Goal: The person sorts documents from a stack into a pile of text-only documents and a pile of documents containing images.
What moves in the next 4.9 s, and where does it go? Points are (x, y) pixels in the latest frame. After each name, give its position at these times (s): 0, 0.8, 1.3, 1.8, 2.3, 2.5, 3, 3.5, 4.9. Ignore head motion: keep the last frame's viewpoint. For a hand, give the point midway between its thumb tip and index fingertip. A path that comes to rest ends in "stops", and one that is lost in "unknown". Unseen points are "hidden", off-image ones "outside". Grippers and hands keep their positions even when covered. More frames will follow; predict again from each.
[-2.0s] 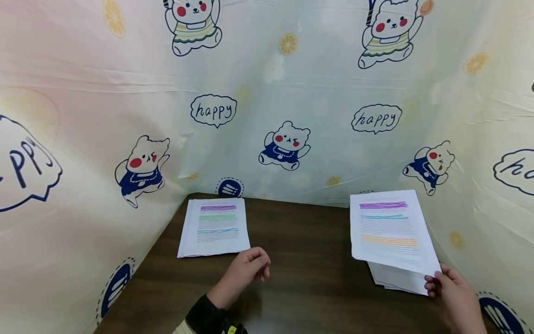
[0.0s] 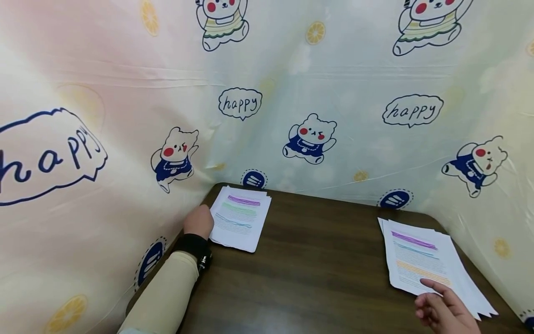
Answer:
sheet with purple, green and blue marks: (239, 218) (306, 219) (317, 237) (356, 243) (362, 245) (366, 245) (386, 249) (404, 257) (374, 256)
left hand: (202, 217) (265, 235) (283, 249) (280, 250) (281, 252) stops
right hand: (427, 289) (351, 260) (344, 275) (389, 284) (394, 287) (397, 288) (413, 295) (427, 302) (405, 298)

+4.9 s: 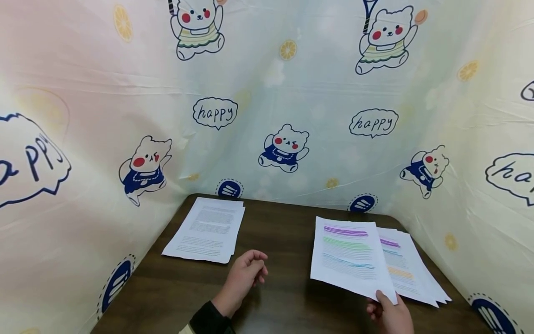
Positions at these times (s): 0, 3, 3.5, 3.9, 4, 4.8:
sheet with purple, green and blue marks: (349, 256) (396, 265) stops
text-only sheet: (206, 228) (213, 227) (212, 232) (239, 214) (257, 212) (308, 244)
left hand: (263, 262) (179, 241) (172, 238) (212, 225) (231, 232) (268, 256)

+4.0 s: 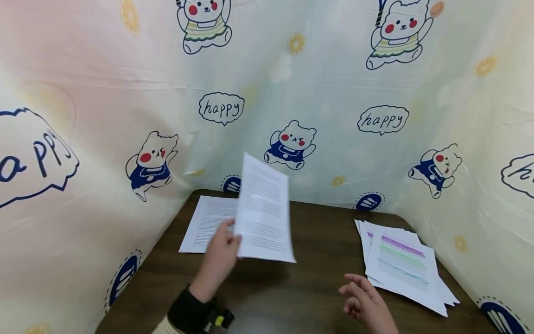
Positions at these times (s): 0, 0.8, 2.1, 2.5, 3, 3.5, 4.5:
text-only sheet: (264, 211) (317, 245) (320, 245) (319, 247) (321, 253) (322, 255) (335, 257)
text-only sheet: (209, 221) (209, 221) (209, 221) (209, 221) (209, 221) (209, 221) (227, 226)
left hand: (237, 231) (275, 255) (264, 257) (265, 258) (266, 260) (267, 262) (201, 243)
right hand: (346, 281) (344, 296) (352, 276) (351, 273) (346, 285) (348, 288) (353, 303)

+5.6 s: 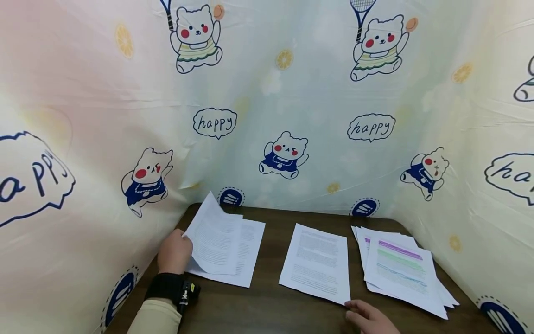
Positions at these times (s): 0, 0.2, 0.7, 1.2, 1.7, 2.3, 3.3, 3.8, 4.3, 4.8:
text-only sheet: (213, 236) (215, 229) (285, 230) (328, 233) (339, 246) (317, 254) (336, 257) stops
text-only sheet: (247, 253) (247, 253) (247, 253) (247, 253) (247, 253) (247, 253) (244, 246) (277, 235) (303, 247) (318, 243)
left hand: (180, 239) (187, 231) (250, 247) (264, 259) (264, 263) (258, 255) (202, 251) (241, 258) (263, 271) (262, 269)
right hand: (345, 312) (342, 311) (322, 284) (352, 284) (361, 287) (344, 289) (360, 292) (327, 276) (332, 284) (349, 286)

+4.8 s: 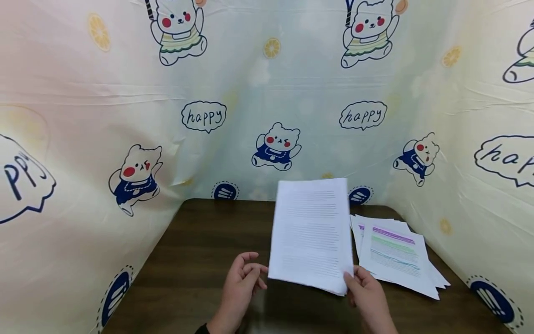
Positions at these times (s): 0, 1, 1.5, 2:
text-only sheet: (311, 234) (336, 242) (315, 251) (313, 254)
right hand: (344, 274) (357, 282) (341, 281) unknown

